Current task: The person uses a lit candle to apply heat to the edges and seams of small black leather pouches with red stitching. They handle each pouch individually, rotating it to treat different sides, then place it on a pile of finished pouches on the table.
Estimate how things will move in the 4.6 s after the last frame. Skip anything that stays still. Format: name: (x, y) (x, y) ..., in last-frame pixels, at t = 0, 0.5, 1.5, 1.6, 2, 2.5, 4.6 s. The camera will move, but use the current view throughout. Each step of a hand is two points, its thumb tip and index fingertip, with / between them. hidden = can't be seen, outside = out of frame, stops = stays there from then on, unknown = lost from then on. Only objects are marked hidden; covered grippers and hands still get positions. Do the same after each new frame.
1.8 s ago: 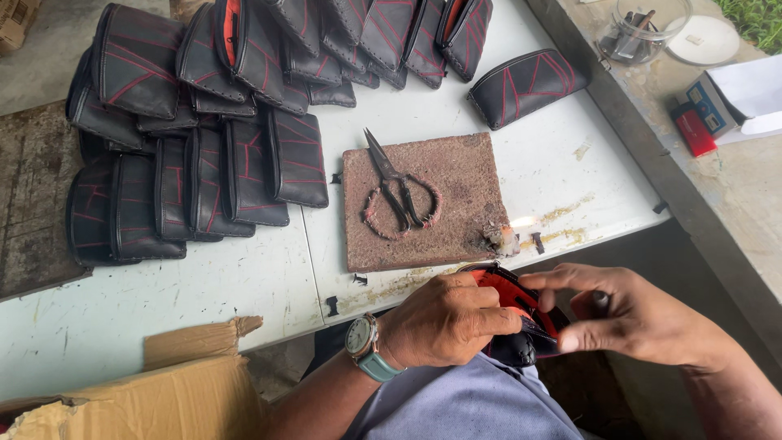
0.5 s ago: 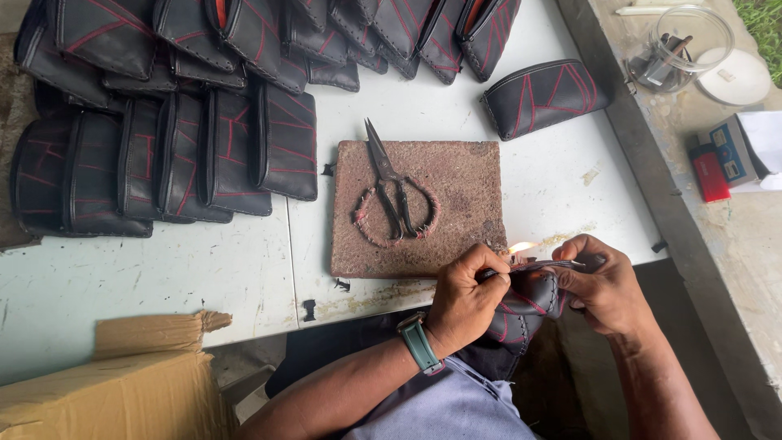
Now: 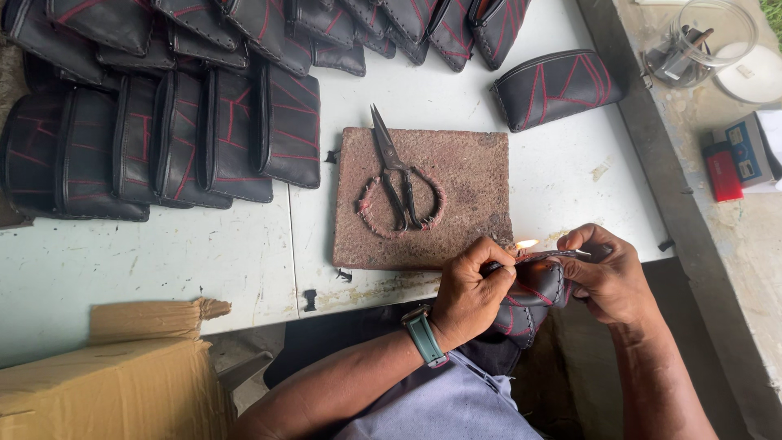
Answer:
black leather pouch with red stitching: (529, 299) (530, 296) (536, 313) (538, 319) (519, 322) (515, 288) (138, 101)
dark metal rod tool: (595, 253) (592, 251) (746, 402) (723, 432) (635, 378) (606, 322) hidden
left hand: (512, 268)/(510, 271) (511, 266)/(507, 268) (531, 389)/(543, 393) (533, 401)/(544, 406) (531, 405)/(543, 426) (509, 362)/(514, 376) (131, 69)/(66, 33)
right hand: (555, 261)/(567, 253) (554, 260)/(565, 249) (705, 405)/(771, 418) (657, 415)/outside (594, 384)/(632, 377) (579, 329)/(594, 307) (536, 143)/(548, 122)

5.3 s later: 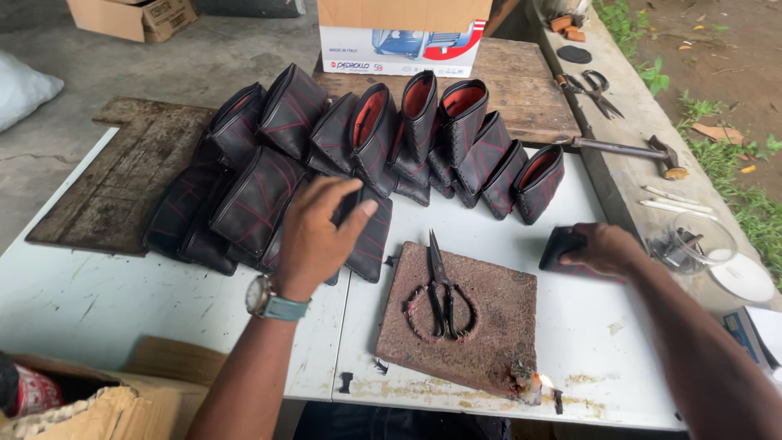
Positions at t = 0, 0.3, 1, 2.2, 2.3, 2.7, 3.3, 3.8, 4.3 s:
black leather pouch with red stitching: (572, 252) (690, 385) outside outside outside outside outside outside (560, 421)
left hand: (372, 204)/(356, 182) (556, 348)/(551, 298) outside/(516, 430) outside/(556, 434) outside outside outside (543, 417)/(554, 413) (545, 389)/(549, 383)
right hand: (558, 264)/(567, 236) (691, 357)/(656, 339) outside/(542, 438) outside outside outside outside outside (588, 430)/(596, 427)

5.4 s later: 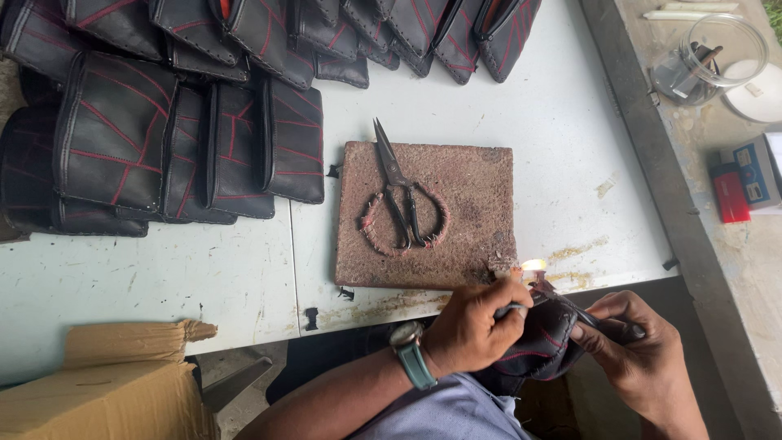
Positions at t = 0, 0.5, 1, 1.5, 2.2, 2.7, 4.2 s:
black leather pouch with red stitching: (540, 337) (540, 326) (553, 321) (555, 320) (555, 369) (518, 397) (535, 319)
dark metal rod tool: (621, 330) (619, 320) (614, 304) (618, 298) (647, 375) outside (599, 314)
left hand: (523, 308)/(524, 305) (523, 296)/(523, 291) (539, 338)/(542, 322) (540, 330)/(538, 313) (530, 402)/(537, 393) outside (517, 308)/(522, 297)
right hand: (576, 325)/(587, 319) (574, 319)/(584, 313) (579, 304)/(588, 297) (579, 293)/(587, 289) (589, 387)/(605, 350) outside/(569, 407) (561, 325)/(566, 296)

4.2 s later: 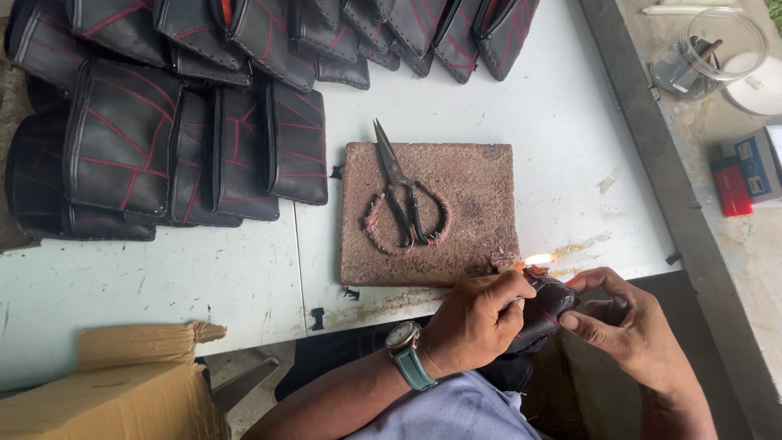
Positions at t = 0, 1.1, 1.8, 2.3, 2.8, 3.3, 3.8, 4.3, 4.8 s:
black leather pouch with red stitching: (539, 313) (518, 337) (486, 359) (475, 338) (489, 351) (491, 341) (486, 344) (516, 406) (503, 432)
dark metal rod tool: (604, 307) (665, 402) outside (600, 378) (623, 412) (623, 397) (590, 389) (582, 379) (631, 407)
left hand: (520, 302)/(525, 291) (521, 380)/(529, 380) (501, 436)/(509, 428) (491, 405)/(500, 414) (504, 406)/(508, 415) (508, 398)/(515, 405) (510, 396)/(513, 393) (499, 407)/(520, 375) (491, 404)/(514, 387)
right hand: (566, 319)/(571, 290) (592, 392)/(588, 359) (593, 418)/(610, 383) (542, 376)/(545, 359) (558, 408)/(566, 388) (531, 401)/(551, 341) (545, 368)/(549, 351) (551, 374)/(557, 365) outside/(524, 396)

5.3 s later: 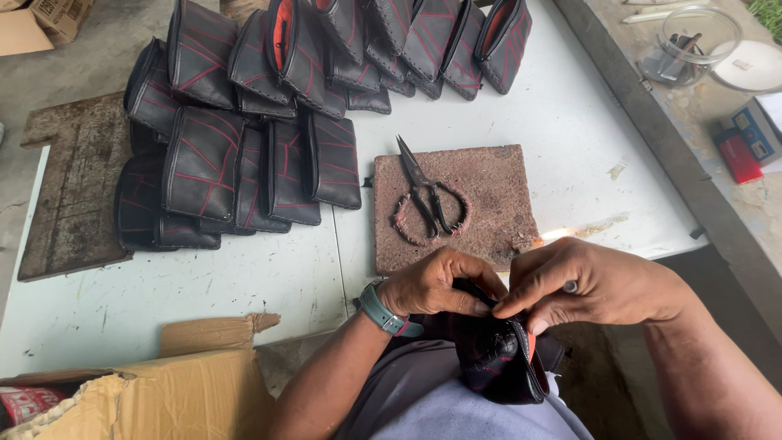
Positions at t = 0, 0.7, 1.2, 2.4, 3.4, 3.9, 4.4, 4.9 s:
black leather pouch with red stitching: (499, 348) (441, 292) (432, 293) (449, 312) (474, 343) (474, 346) (550, 320) (549, 288)
dark metal rod tool: (568, 286) (554, 226) (536, 244) (547, 267) (567, 285) (552, 284) (622, 300) (618, 271)
left hand: (486, 315)/(501, 302) (440, 264)/(459, 252) (430, 260)/(454, 247) (445, 280)/(461, 272) (473, 302)/(483, 290) (476, 301)/(486, 291) (523, 289)/(520, 280) (520, 260)/(518, 254)
right hand: (533, 336)/(500, 316) (509, 211)/(496, 233) (484, 284)/(466, 243) (492, 293)/(478, 274) (521, 321)/(494, 285) (509, 300)/(506, 300) (594, 313)/(589, 287) (579, 272)/(588, 271)

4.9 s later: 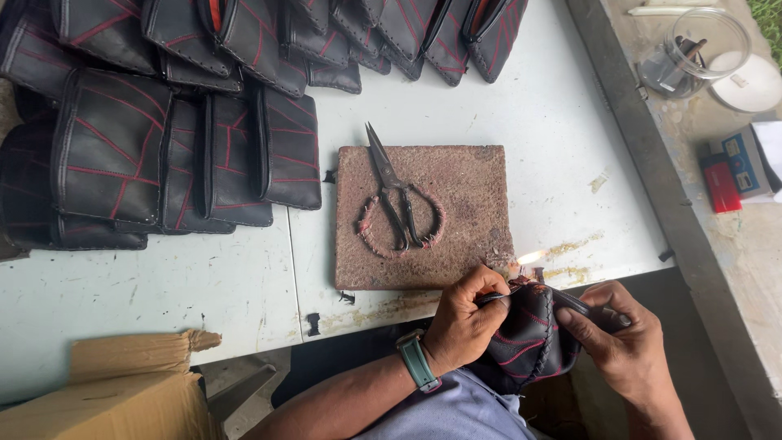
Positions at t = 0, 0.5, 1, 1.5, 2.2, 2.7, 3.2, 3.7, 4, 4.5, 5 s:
black leather pouch with red stitching: (533, 332) (536, 315) (538, 313) (546, 311) (537, 311) (554, 360) (530, 358) (502, 377) (500, 368) (486, 374) (476, 350)
dark metal rod tool: (608, 319) (611, 296) (613, 297) (620, 294) (605, 287) (682, 320) outside (613, 392) (617, 391) (608, 379) (590, 367)
left hand: (505, 301)/(505, 295) (510, 291)/(505, 283) (511, 292)/(508, 283) (517, 291)/(514, 278) (507, 288)/(501, 280) (518, 325)/(511, 319) (525, 409)/(534, 423) (507, 436)/outside outside (494, 423)/outside (453, 382)/(460, 424)
right hand: (565, 313)/(575, 311) (568, 291)/(580, 286) (568, 291)/(584, 286) (574, 287)/(592, 281) (561, 285)/(577, 275) (634, 328)/(651, 299) outside (596, 407)/(598, 384) (570, 422)/(562, 364) (577, 374)/(534, 358) (542, 387)/(513, 341)

